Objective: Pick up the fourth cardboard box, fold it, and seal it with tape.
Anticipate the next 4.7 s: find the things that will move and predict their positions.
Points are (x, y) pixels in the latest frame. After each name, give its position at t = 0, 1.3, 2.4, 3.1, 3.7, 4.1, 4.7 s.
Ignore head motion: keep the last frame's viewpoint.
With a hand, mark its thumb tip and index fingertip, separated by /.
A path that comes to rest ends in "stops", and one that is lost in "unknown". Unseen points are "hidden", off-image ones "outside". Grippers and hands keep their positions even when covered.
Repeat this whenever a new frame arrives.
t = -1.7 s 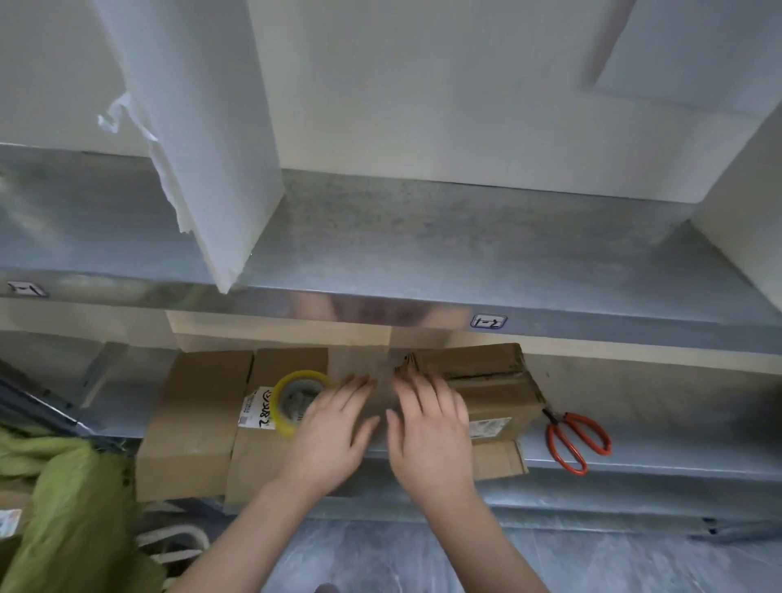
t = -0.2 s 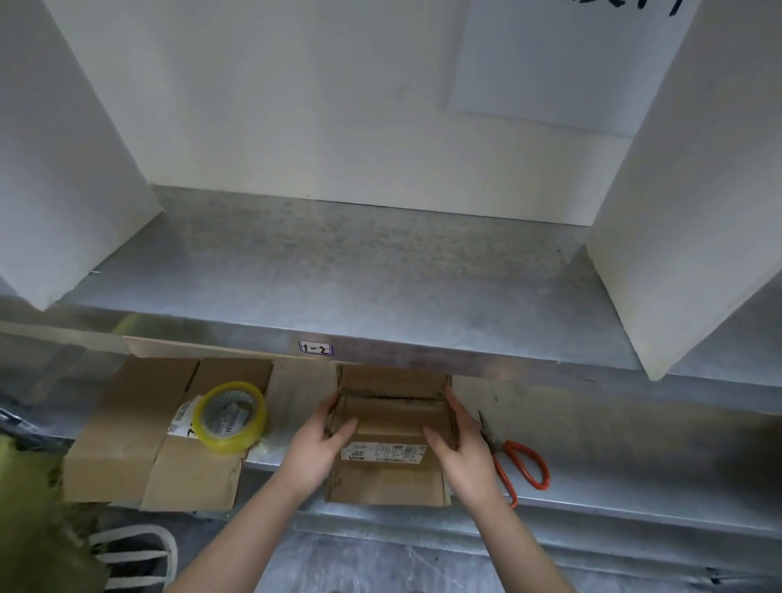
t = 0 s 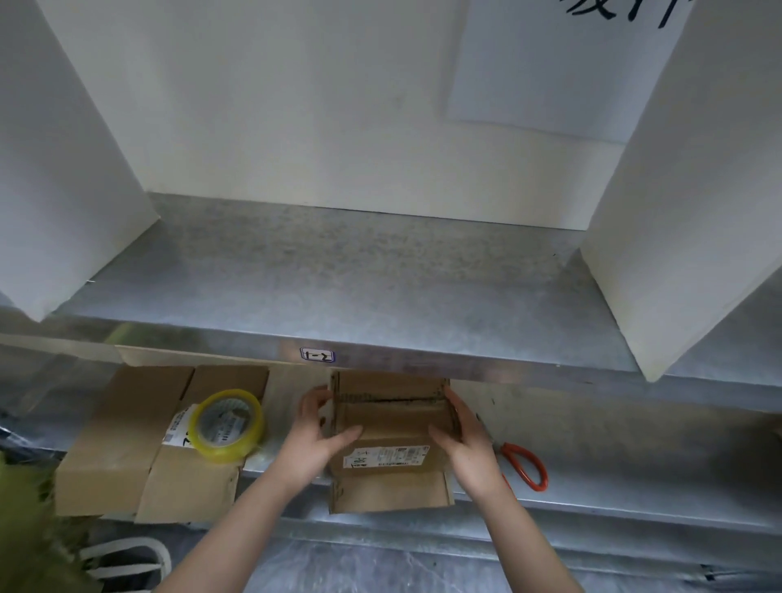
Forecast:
small brown cardboard box: (391, 435) (395, 430) (403, 421) stops
yellow roll of clear tape: (226, 425) (226, 425) (226, 425) (228, 425) (218, 427) (243, 451) (333, 492)
left hand: (360, 425)/(332, 386) (389, 482)/(393, 436) (225, 464)/(227, 424) (224, 460)/(237, 424) (214, 421)/(230, 403) (243, 475)/(258, 427) (349, 535)/(334, 476)
right hand: (431, 426)/(444, 389) (399, 453)/(398, 419) (269, 474)/(272, 435) (262, 453)/(271, 446) (271, 430)/(274, 428) (283, 470)/(289, 469) (404, 486)/(406, 489)

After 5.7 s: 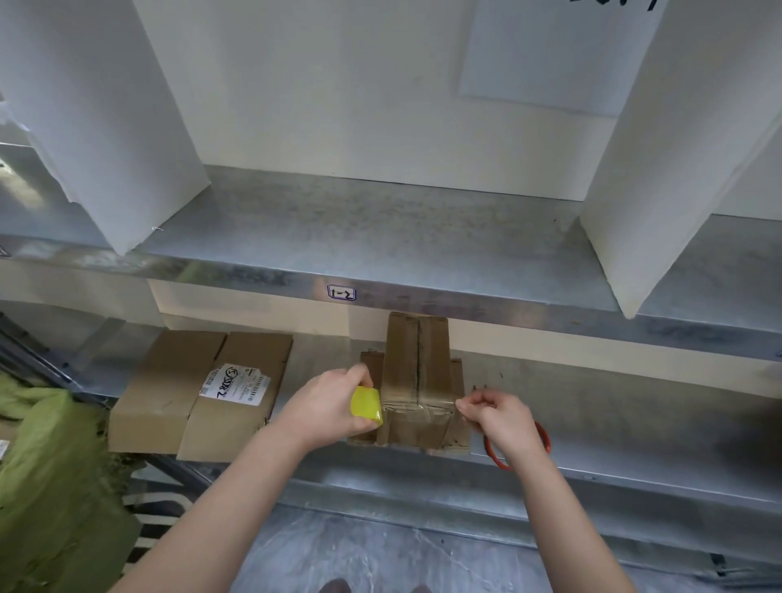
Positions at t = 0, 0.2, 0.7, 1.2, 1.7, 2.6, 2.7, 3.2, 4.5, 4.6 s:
small brown cardboard box: (417, 379) (417, 379) (417, 379) (415, 382) (412, 375) (407, 379) (406, 379) (401, 378) stops
yellow roll of clear tape: (362, 407) (358, 405) (361, 409) (365, 414) (363, 419) (344, 408) (342, 406) (334, 404) (336, 414) (337, 416)
red-handled scissors: (513, 440) (513, 440) (513, 440) (513, 440) (513, 440) (513, 440) (513, 440) (513, 440) (502, 426) (503, 426)
left hand: (378, 423)/(368, 386) (376, 420)/(366, 384) (378, 420)/(394, 370) (381, 411)/(398, 380) (381, 419)/(393, 378) (363, 415)/(362, 381) (359, 412)/(360, 382) (345, 418)/(349, 382) (356, 419)/(349, 387) (355, 420)/(350, 389)
right hand: (456, 400)/(458, 405) (451, 399)/(452, 405) (451, 402)/(462, 400) (452, 401)/(454, 403) (428, 408)/(449, 378) (422, 392)/(444, 371) (422, 393)/(443, 371) (415, 388)/(436, 368) (507, 436)/(522, 421) (515, 436)/(525, 430)

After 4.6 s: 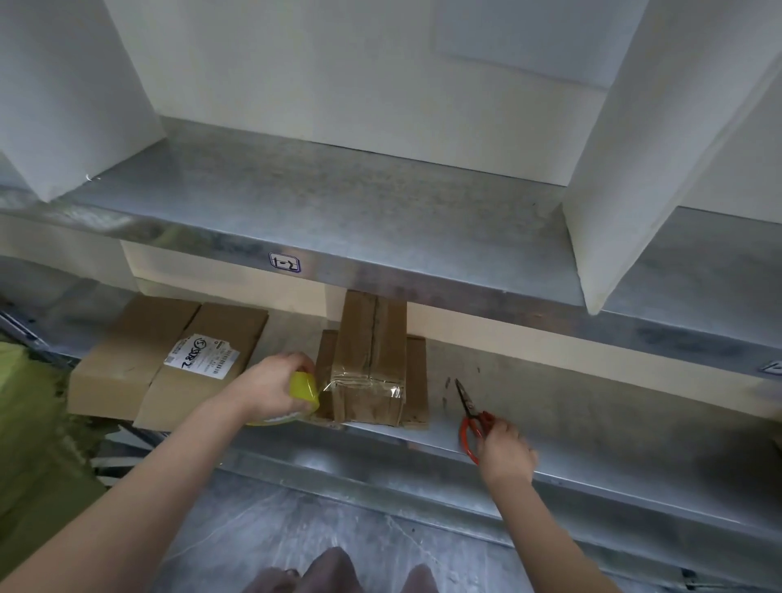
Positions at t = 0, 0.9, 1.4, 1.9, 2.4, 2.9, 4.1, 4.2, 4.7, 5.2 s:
yellow roll of clear tape: (295, 396) (276, 391) (272, 388) (273, 386) (278, 382) (298, 379) (284, 380) (283, 373) (272, 356) (239, 375)
red-handled scissors: (474, 422) (333, 462) (306, 449) (315, 444) (355, 463) (472, 437) (480, 421) stops
left hand: (314, 403)/(313, 370) (299, 400)/(305, 368) (293, 397)/(302, 367) (294, 395)/(303, 365) (297, 393)/(305, 362) (312, 385)/(316, 355) (294, 395)/(302, 365) (291, 387)/(300, 360) (279, 373)/(288, 344) (251, 394)/(262, 361)
right hand: (483, 433)/(496, 428) (301, 467)/(328, 471) (284, 436)/(302, 455) (300, 439)/(304, 455) (322, 478)/(361, 450) (458, 450)/(481, 428) (361, 407)/(378, 374) (362, 409)/(380, 375) (326, 390)/(341, 363) (258, 377)/(263, 379)

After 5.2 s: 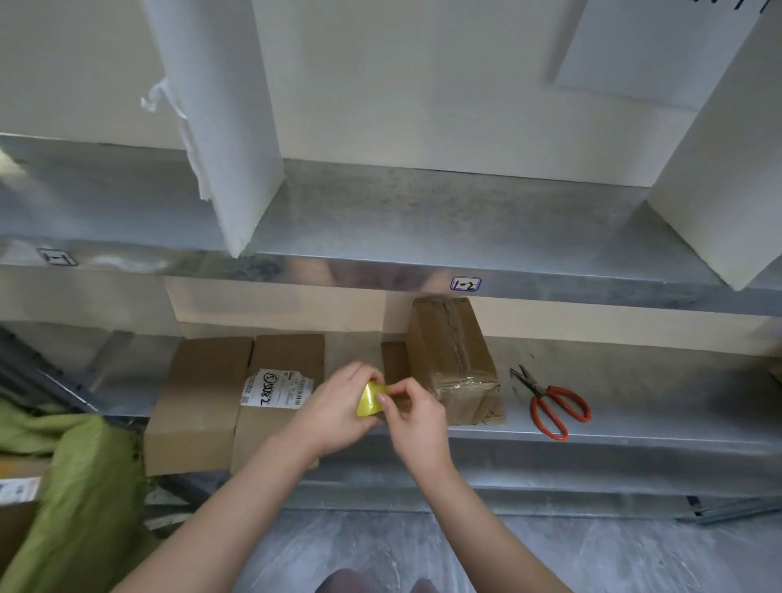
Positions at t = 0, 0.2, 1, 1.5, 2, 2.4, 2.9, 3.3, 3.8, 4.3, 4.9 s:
small brown cardboard box: (452, 359) (452, 359) (452, 359) (452, 359) (452, 359) (452, 359) (452, 359) (452, 359) (461, 368) (457, 368) (467, 367)
yellow roll of clear tape: (365, 399) (355, 404) (311, 387) (317, 392) stops
left hand: (380, 415)/(381, 382) (362, 423)/(369, 374) (338, 423)/(337, 391) (338, 421)/(344, 387) (362, 408)/(367, 372) (458, 402)/(445, 365) (455, 401)/(430, 370) (458, 404)/(436, 368) (453, 382)/(437, 369) (443, 395)/(451, 363) (481, 399)/(467, 377)
right hand: (381, 397)/(386, 398) (376, 396)/(378, 401) (365, 402)/(366, 407) (367, 406)/(371, 401) (370, 429)/(365, 411) (479, 409)/(479, 381) (501, 389)/(500, 360) (495, 416)/(486, 368) (484, 384)/(495, 359) (494, 387)/(488, 357) (504, 388)/(504, 365)

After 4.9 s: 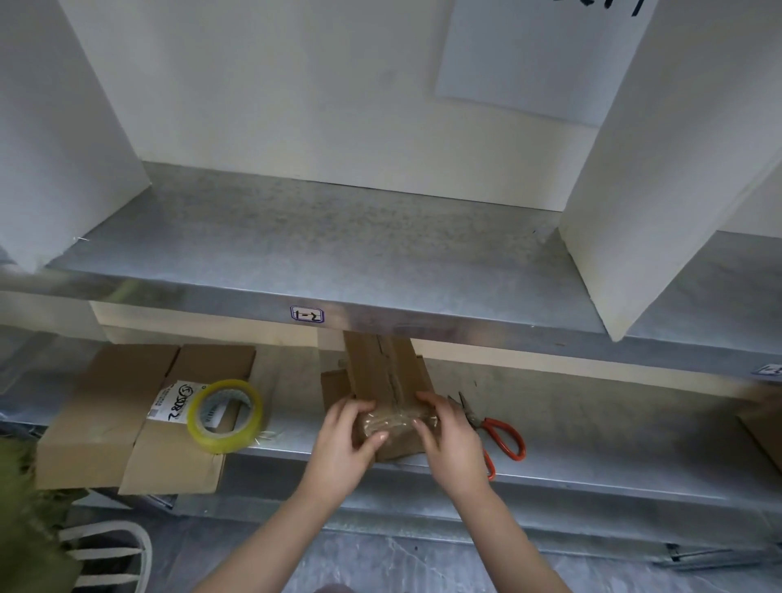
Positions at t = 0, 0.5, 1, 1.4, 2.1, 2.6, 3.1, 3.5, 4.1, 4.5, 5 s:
small brown cardboard box: (386, 394) (393, 392) (381, 398) (400, 414) (399, 413) (390, 393) stops
left hand: (384, 433)/(375, 407) (379, 417)/(387, 345) (365, 396)/(363, 341) (364, 416)/(345, 393) (375, 434)/(354, 380) (368, 427)/(364, 386) (229, 437)/(229, 406) (206, 442)/(220, 401) (220, 438)/(233, 398) (217, 448)/(237, 409) (213, 427)/(231, 397)
right hand: (415, 421)/(419, 396) (408, 416)/(436, 383) (382, 442)/(421, 385) (445, 421)/(458, 390) (407, 433)/(437, 394) (410, 432)/(419, 397) (290, 443)/(297, 400) (270, 446)/(283, 414) (281, 434)/(287, 432) (281, 436)/(281, 440) (273, 425)/(282, 427)

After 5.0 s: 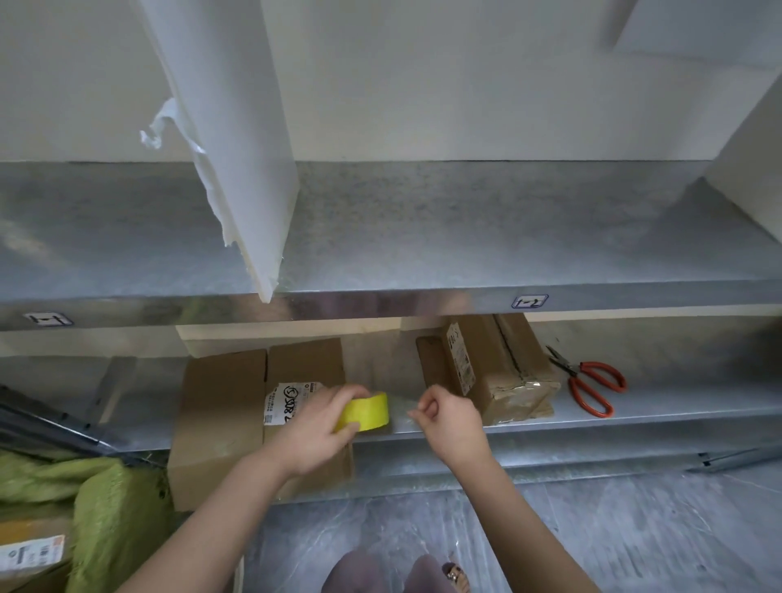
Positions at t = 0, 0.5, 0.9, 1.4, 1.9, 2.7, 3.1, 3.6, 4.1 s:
yellow roll of clear tape: (362, 412) (410, 411) (488, 427) (458, 415) (446, 421) (469, 411) (468, 418) (445, 400) (434, 404)
left hand: (359, 423)/(366, 391) (440, 428)/(430, 386) (510, 451)/(493, 414) (486, 436)/(470, 391) (486, 418)/(460, 383) (488, 410)/(502, 369) (496, 413)/(496, 366) (469, 411)/(454, 374) (457, 414)/(443, 382)
right hand: (408, 411)/(422, 412) (496, 410)/(508, 411) (572, 392)/(582, 395) (577, 391)/(590, 396) (566, 376)/(572, 377) (550, 377)/(555, 369) (547, 386)/(532, 350) (531, 378)/(529, 351) (530, 375)/(526, 351)

